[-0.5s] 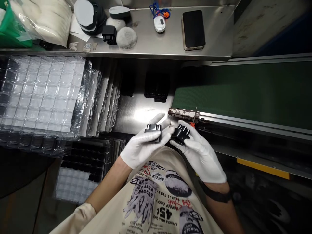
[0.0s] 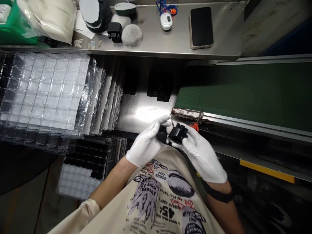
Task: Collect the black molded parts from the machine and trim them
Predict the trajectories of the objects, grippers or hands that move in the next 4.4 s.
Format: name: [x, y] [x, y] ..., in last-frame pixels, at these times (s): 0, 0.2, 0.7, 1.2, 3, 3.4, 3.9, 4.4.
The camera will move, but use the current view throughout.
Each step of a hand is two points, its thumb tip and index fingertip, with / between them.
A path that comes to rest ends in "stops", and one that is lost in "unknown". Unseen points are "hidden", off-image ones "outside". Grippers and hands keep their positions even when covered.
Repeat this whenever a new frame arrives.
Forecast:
black molded plastic housing: [162, 133] [162, 131] [153, 124] [149, 121] [146, 152] [145, 152] [148, 152] [151, 153]
black molded plastic housing: [177, 133] [177, 133] [158, 120] stops
orange air blow gun: [195, 127] [195, 127] [195, 127] [195, 127] [164, 172] [161, 172] [162, 172] [163, 168]
left hand: [161, 119]/[171, 117] [160, 122]/[163, 116] [151, 124]/[155, 122] [147, 119]/[144, 119] [145, 150]/[146, 150] [144, 150]/[144, 150] [148, 149]/[149, 150] [151, 149]/[151, 151]
right hand: [182, 136]/[178, 123] [175, 136]/[177, 127] [158, 123]/[158, 119] [190, 138]/[198, 135] [165, 173]/[171, 174] [161, 171]/[167, 172] [165, 171]/[168, 171] [165, 169]/[169, 170]

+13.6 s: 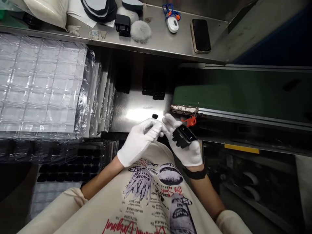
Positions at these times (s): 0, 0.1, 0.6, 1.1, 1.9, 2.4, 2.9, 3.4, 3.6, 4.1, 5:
black molded plastic housing: [184, 136] [185, 134] [160, 134] [163, 128] [157, 127] [140, 135] [174, 127] [222, 133] [225, 136] [222, 140] [115, 203]
left hand: [163, 123]/[163, 134] [164, 123]/[163, 134] [173, 136]/[167, 134] [162, 132]/[157, 134] [157, 128]/[151, 137] [159, 126]/[147, 138] [181, 124]/[179, 128] [209, 122]/[211, 131] [215, 124]/[216, 134] [210, 127]/[213, 136] [74, 195]/[100, 194]
right hand: [192, 145]/[169, 125] [199, 138]/[171, 123] [159, 137]/[162, 122] [208, 144]/[213, 109] [204, 126]/[194, 114] [187, 126]/[179, 127] [180, 131]/[175, 118] [211, 143]/[211, 122] [223, 154]/[209, 130] [216, 157]/[210, 131] [108, 218]/[102, 184]

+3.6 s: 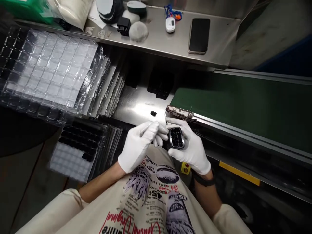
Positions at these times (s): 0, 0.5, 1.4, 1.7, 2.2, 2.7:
black molded plastic housing: [176, 138] [173, 142] [64, 159] [64, 145] [96, 110] [55, 98]
left hand: [160, 121]/[166, 133] [157, 123]/[164, 134] [42, 142]/[59, 149] [39, 132]/[54, 138] [78, 101]/[87, 107] [54, 91]/[58, 99]
right hand: [164, 153]/[165, 129] [159, 155]/[164, 130] [60, 168]/[65, 144] [56, 157]/[67, 135] [88, 121]/[89, 105] [68, 100]/[50, 85]

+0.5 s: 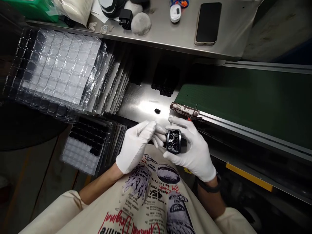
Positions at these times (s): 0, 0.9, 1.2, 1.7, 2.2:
black molded plastic housing: [174, 141] [69, 153] [69, 141] [99, 107] [61, 96]
left hand: [157, 121]/[165, 133] [49, 137]/[65, 144] [47, 128]/[60, 134] [82, 98]/[91, 104] [60, 89]/[64, 96]
right hand: [159, 154]/[165, 128] [66, 162]/[70, 140] [63, 151]/[72, 131] [92, 118]/[93, 102] [73, 97]/[56, 83]

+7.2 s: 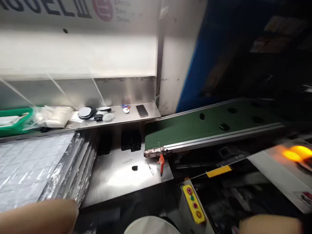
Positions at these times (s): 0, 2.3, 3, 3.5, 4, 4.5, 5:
black molded plastic housing: [135, 168] hidden [134, 185] [136, 187] [134, 188] [132, 191] [133, 192]
orange air blow gun: [161, 161] [161, 174] [151, 202] [151, 202] [151, 202] [152, 203] [148, 212]

